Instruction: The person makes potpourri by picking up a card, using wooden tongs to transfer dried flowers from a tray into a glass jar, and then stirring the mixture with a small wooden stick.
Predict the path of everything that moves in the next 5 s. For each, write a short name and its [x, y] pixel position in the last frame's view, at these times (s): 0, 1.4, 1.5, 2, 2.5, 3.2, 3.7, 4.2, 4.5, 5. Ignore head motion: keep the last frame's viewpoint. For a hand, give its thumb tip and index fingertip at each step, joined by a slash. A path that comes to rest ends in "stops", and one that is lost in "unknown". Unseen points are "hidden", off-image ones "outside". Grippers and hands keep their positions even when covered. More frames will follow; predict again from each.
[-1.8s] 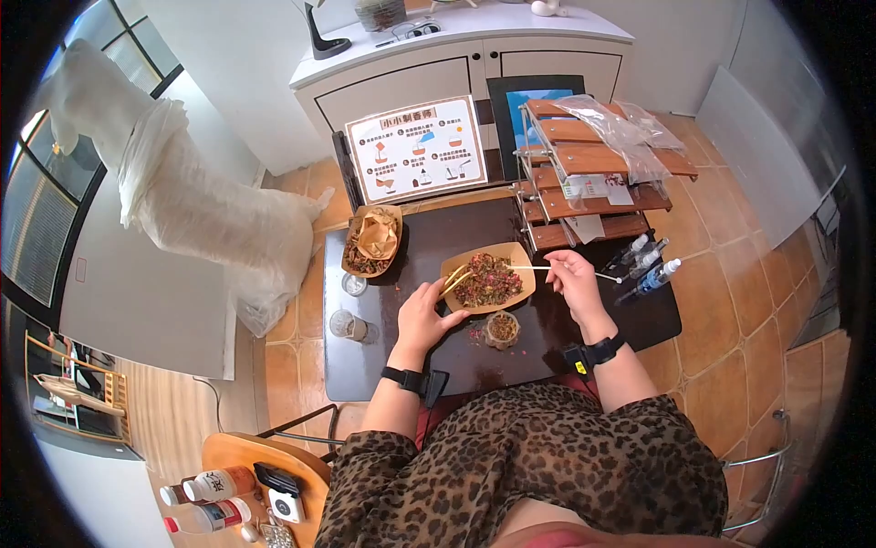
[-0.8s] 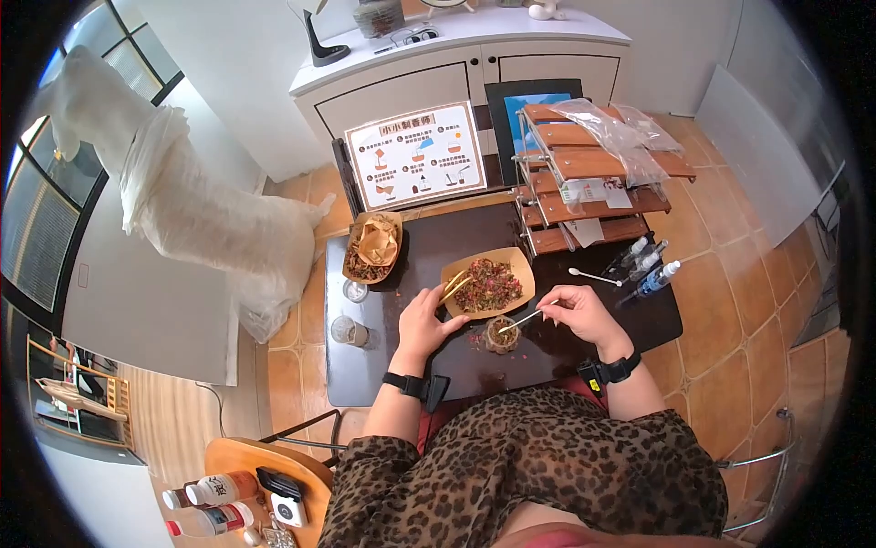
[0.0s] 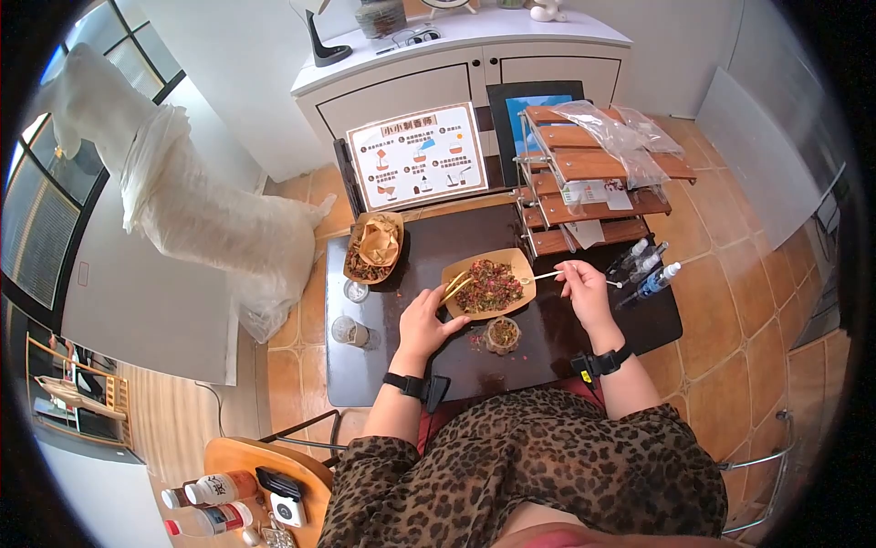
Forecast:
small long-handled stirring spoon: [543, 275] [533, 275] [535, 275] [530, 310] [524, 321] [526, 267] [519, 271] [531, 271] [537, 288] [529, 316]
right hand: [565, 264]/[556, 271] [554, 265]/[551, 283] [556, 266]/[553, 284] [547, 294]/[548, 310] [544, 307]/[537, 310] [546, 260]/[538, 259] [537, 266]/[532, 262] [553, 269]/[547, 265] [560, 281]/[553, 278] [549, 312]/[543, 310]

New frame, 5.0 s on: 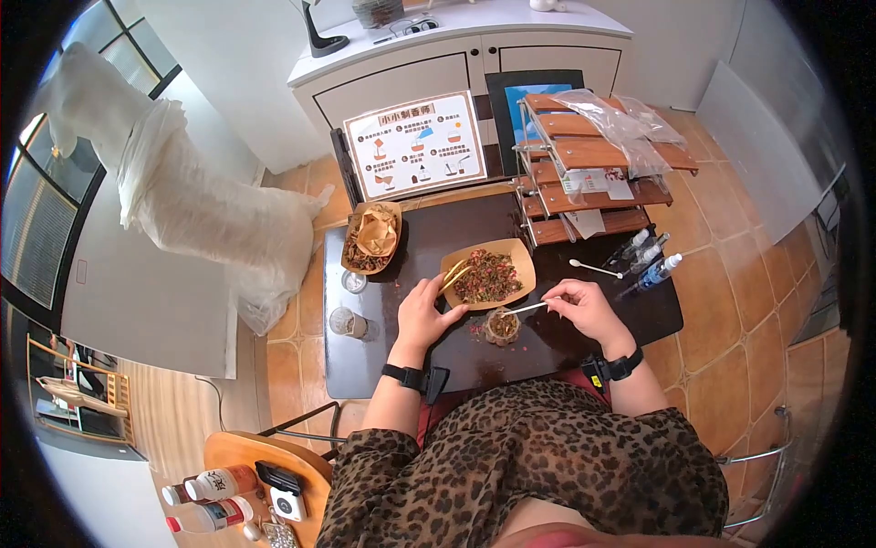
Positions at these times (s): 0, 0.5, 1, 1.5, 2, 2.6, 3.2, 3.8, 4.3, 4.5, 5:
small long-handled stirring spoon: [528, 307] [528, 310] [545, 265] [518, 267] [518, 265] [534, 280] [528, 309] [533, 291] [537, 268] [533, 271] [516, 272]
right hand: [549, 302]/[543, 301] [548, 300]/[541, 300] [567, 254]/[557, 257] [535, 261]/[536, 275] [540, 259]/[538, 276] [557, 271]/[558, 289] [553, 301]/[546, 302] [563, 281]/[554, 282] [560, 265]/[554, 263] [552, 265]/[547, 265] [530, 269]/[525, 267]

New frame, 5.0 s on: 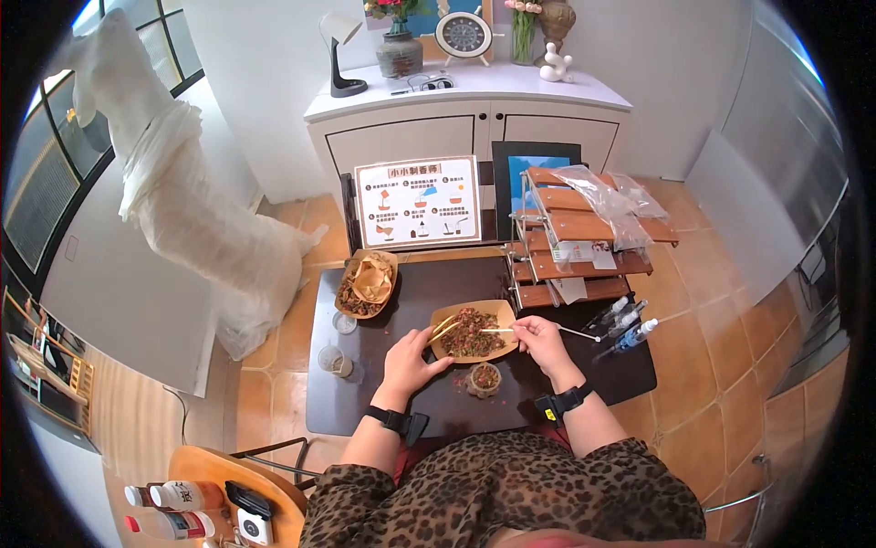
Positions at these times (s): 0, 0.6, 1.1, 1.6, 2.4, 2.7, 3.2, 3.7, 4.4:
right hand: [514, 329]/[510, 327] [520, 322]/[515, 321] [512, 319]/[512, 316] [509, 323]/[509, 322] [513, 323]/[515, 319] [513, 322]/[519, 318] [513, 322]/[517, 326] [519, 315]/[520, 329] [536, 314]/[537, 332]

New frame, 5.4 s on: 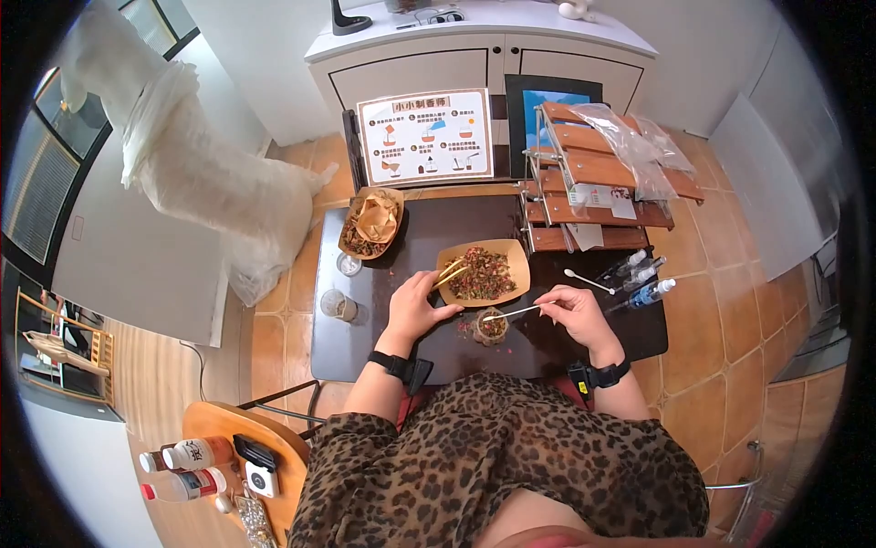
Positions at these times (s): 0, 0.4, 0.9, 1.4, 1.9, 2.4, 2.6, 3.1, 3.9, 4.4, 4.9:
small long-handled stirring spoon: [516, 312] [534, 280] [523, 274] [511, 273] [516, 272] [530, 267] [531, 274] [519, 311] [513, 318] [530, 285] [527, 271]
right hand: [541, 306]/[536, 303] [560, 274]/[550, 276] [542, 263]/[538, 262] [526, 264]/[522, 264] [535, 265]/[531, 261] [551, 265]/[547, 260] [552, 269]/[547, 265] [541, 300]/[535, 300] [539, 308]/[534, 309] [563, 273]/[553, 276] [550, 263]/[546, 259]

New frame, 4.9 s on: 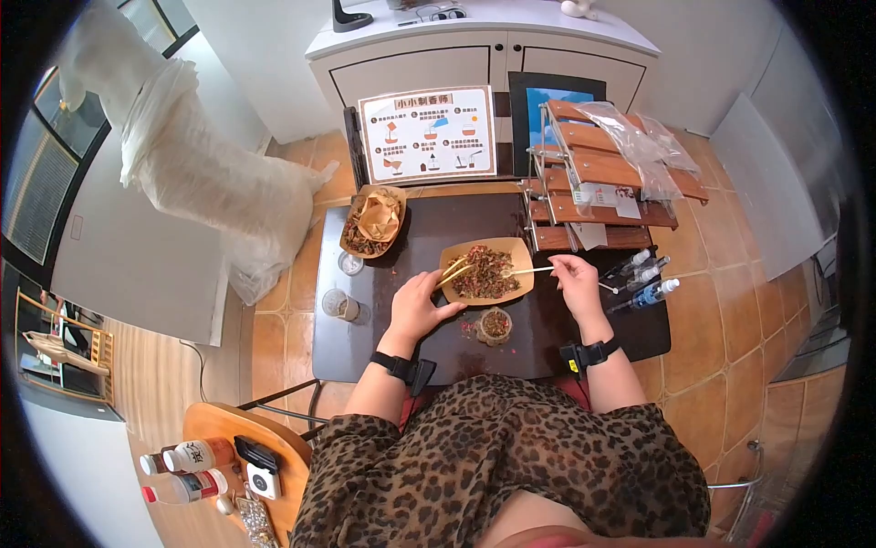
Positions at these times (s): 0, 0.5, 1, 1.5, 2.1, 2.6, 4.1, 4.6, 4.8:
small long-handled stirring spoon: [531, 270] [498, 280] [535, 260] [516, 269] [534, 275] [526, 309] [511, 278] [521, 272] [530, 272]
right hand: [554, 262]/[549, 258] [521, 270]/[519, 264] [555, 254]/[553, 249] [533, 264]/[530, 260] [556, 271]/[552, 266] [549, 300]/[546, 298] [529, 270]/[525, 266] [542, 267]/[537, 262] [551, 268]/[546, 263]

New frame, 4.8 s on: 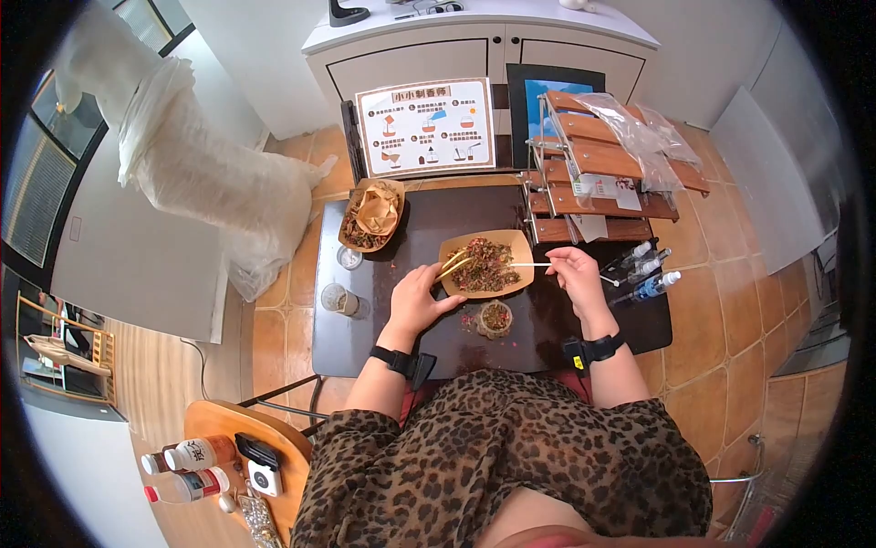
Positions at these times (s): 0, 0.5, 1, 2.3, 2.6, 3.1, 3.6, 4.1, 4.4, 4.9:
small long-handled stirring spoon: [530, 264] [528, 301] [520, 308] [513, 256] [525, 260] [529, 305] [521, 311] [542, 269] [517, 277] [510, 273]
right hand: [551, 260]/[547, 256] [550, 292]/[544, 289] [550, 296]/[544, 295] [534, 257]/[529, 252] [547, 262]/[543, 258] [554, 301]/[548, 297] [551, 305]/[545, 304] [562, 258]/[558, 255] [534, 270]/[531, 265] [532, 268]/[527, 263]

